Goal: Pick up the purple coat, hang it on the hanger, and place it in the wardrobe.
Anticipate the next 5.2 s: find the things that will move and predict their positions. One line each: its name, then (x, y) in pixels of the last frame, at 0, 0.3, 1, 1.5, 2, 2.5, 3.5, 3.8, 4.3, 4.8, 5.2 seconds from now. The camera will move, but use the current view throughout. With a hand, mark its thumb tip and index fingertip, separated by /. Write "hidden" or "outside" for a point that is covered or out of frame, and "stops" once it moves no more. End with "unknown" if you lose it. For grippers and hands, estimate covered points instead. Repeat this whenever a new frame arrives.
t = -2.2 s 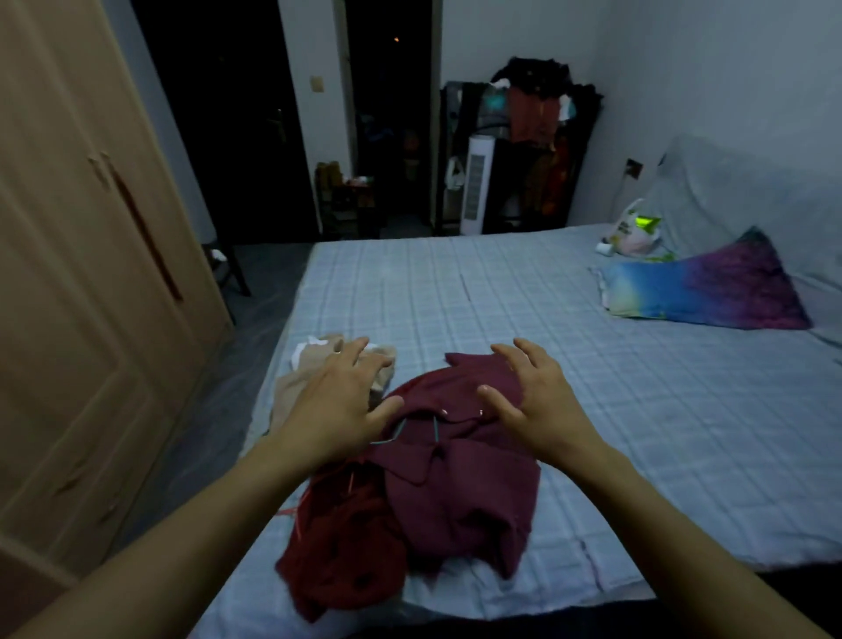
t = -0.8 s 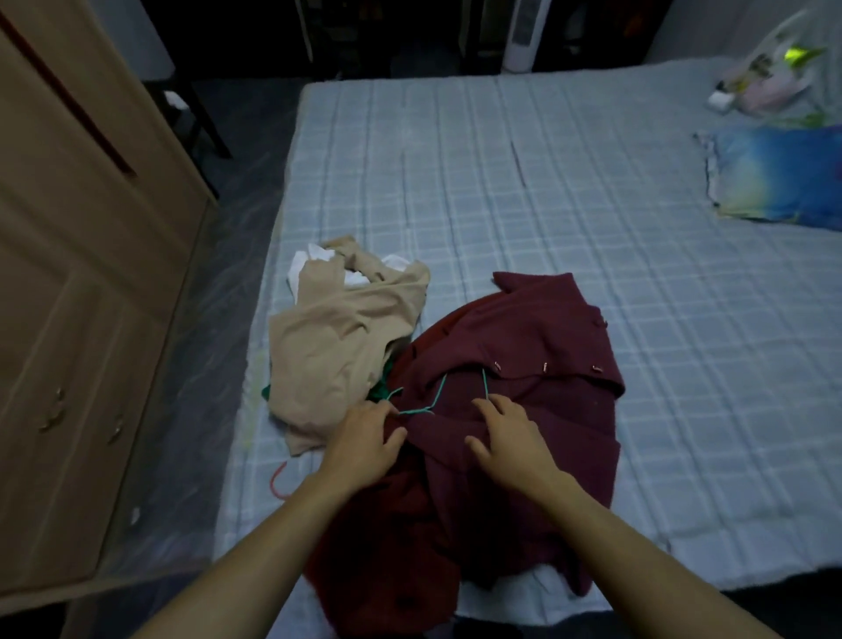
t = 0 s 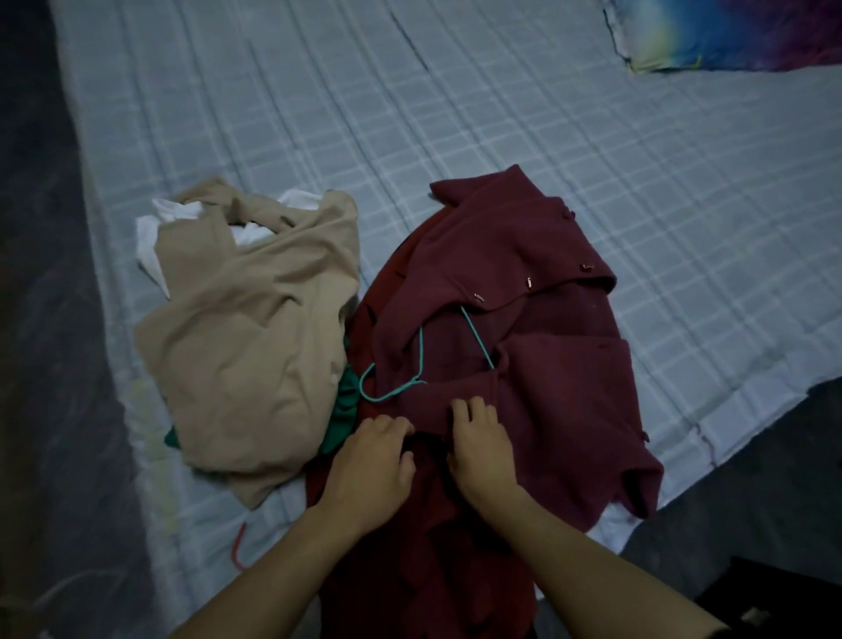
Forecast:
purple coat: (520, 345) (522, 342) (524, 342) (515, 371) (674, 317) outside outside outside outside outside outside
teal hanger: (424, 365) (423, 363) (425, 356) (554, 247) outside hidden hidden hidden hidden hidden hidden
left hand: (413, 448)/(415, 429) (419, 439)/(420, 419) (408, 433)/(409, 418) (449, 340)/(461, 325) (760, 44)/outside unknown
right hand: (454, 443)/(454, 405) (472, 427)/(467, 403) (471, 423)/(471, 389) (637, 371)/(632, 333) outside unknown

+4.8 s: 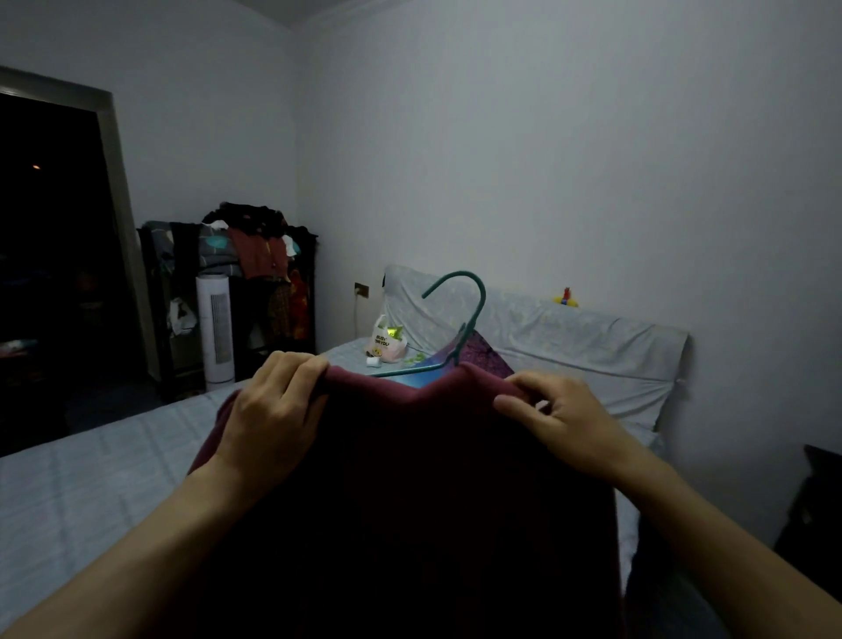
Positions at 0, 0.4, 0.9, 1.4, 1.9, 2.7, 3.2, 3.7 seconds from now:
purple coat: (414, 507) (397, 517) (448, 455) (430, 462) hidden hidden hidden hidden
teal hanger: (460, 345) (456, 345) (473, 324) (375, 320) hidden hidden hidden hidden
left hand: (329, 386)/(322, 365) (309, 412)/(304, 380) (384, 368)/(387, 348) (359, 365)/(345, 353) unknown
right hand: (494, 396)/(494, 397) (500, 399)/(500, 396) (514, 364)/(505, 358) (436, 359)/(425, 356) unknown

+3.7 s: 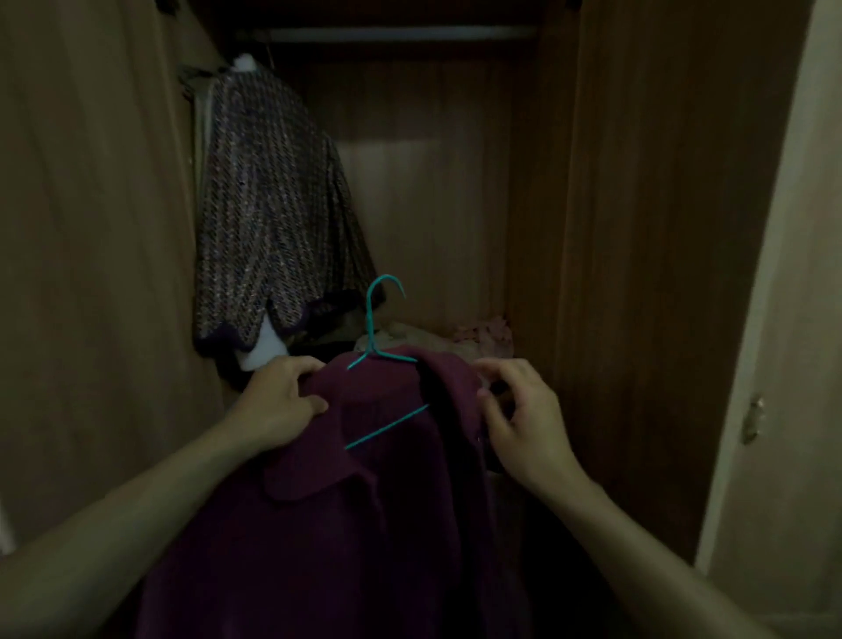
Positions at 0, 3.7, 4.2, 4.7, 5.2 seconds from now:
purple coat: (349, 514) (295, 142) (273, 152) (281, 177) (287, 195)
teal hanger: (374, 349) (298, 53) (274, 66) (286, 84) (290, 89)
right hand: (483, 389)/(473, 361) (319, 92)/(318, 80) (298, 102)/(293, 89) (293, 111)/(298, 96) (298, 153)/(307, 134)

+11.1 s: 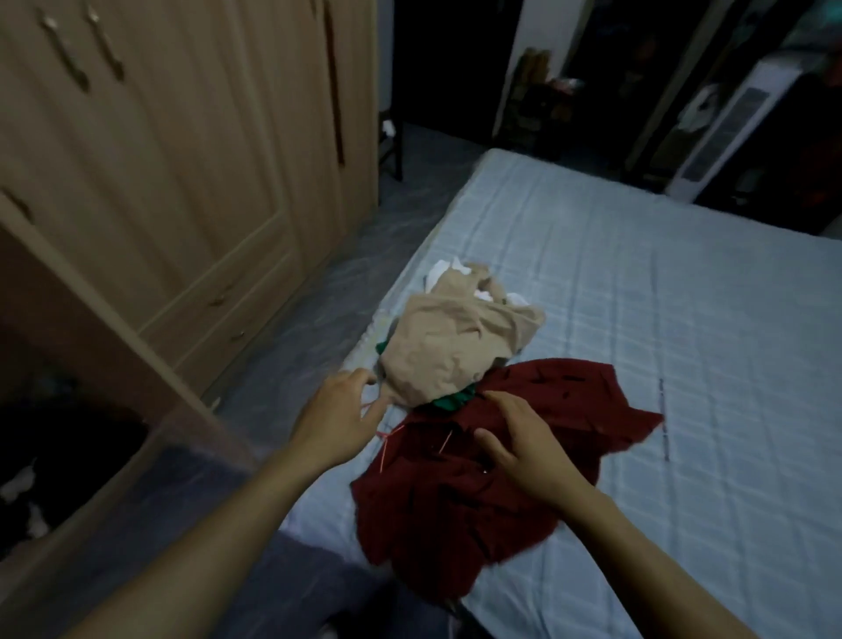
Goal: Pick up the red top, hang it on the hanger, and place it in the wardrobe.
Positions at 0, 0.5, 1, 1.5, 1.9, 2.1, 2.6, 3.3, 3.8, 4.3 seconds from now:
dark red top: (480, 474) (480, 474) (480, 474) (503, 459) (516, 452) (526, 451) (588, 484) outside outside outside
orange hanger: (387, 437) (387, 437) (387, 437) (413, 422) (451, 400) (496, 393) (624, 344) outside outside outside
left hand: (384, 401)/(375, 382) (381, 483)/(374, 473) (390, 501)/(366, 496) (396, 498)/(399, 483) (426, 470)/(425, 447) (425, 438)/(432, 432) (516, 379)/(518, 379) (686, 415)/(702, 406) outside (762, 505)/(774, 496)
right hand: (476, 428)/(484, 387) (450, 455)/(445, 426) (408, 503)/(404, 478) (393, 477)/(403, 481) (445, 466)/(438, 460) (501, 453)/(492, 454) (664, 436)/(667, 432) outside outside outside

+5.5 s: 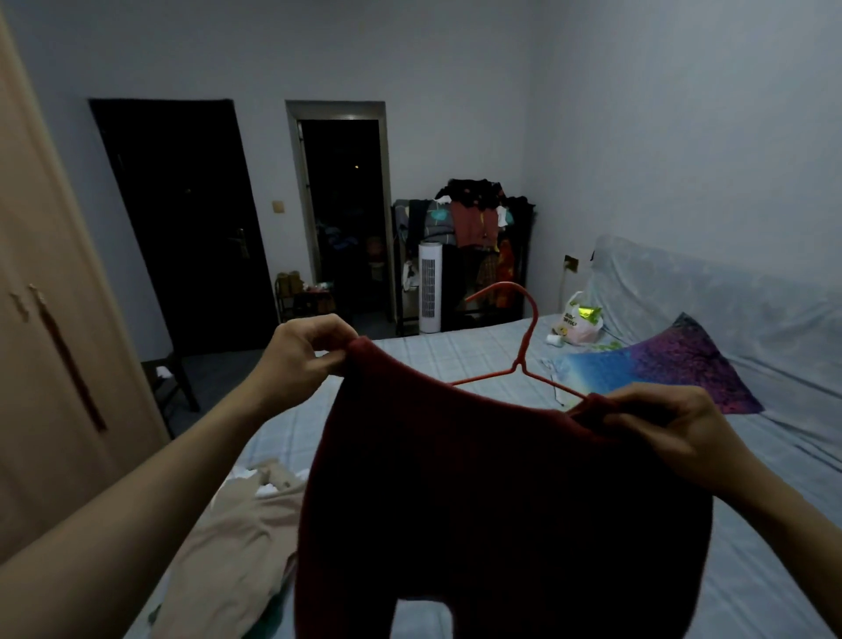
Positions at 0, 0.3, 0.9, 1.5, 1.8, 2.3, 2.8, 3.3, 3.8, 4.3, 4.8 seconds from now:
dark red top: (500, 507) (559, 510) (542, 548) (503, 526) (466, 515) (401, 508) (323, 526) (221, 553) (225, 487) (248, 442) (162, 531)
orange hanger: (520, 362) (566, 353) (518, 374) (494, 344) (478, 329) (412, 324) (331, 342) (244, 368) (224, 336) (189, 299) (113, 384)
left hand: (355, 355)/(360, 348) (364, 371)/(370, 367) (457, 383)/(467, 379) (399, 388)/(407, 377) (383, 374)/(391, 359) (315, 370)/(320, 387) (228, 396)/(242, 397) (151, 436)/(148, 432) (139, 382)/(131, 373) (245, 364)/(240, 365) (63, 470)/(85, 455)
right hand: (609, 421)/(593, 403) (666, 408)/(647, 390) (600, 433)/(587, 415) (572, 401)/(562, 388) (553, 387)/(546, 379) (506, 364)/(498, 371) (423, 396)/(422, 384) (343, 407)/(339, 403) (298, 366)/(300, 392) (232, 376)/(218, 371) (164, 427)/(146, 422)

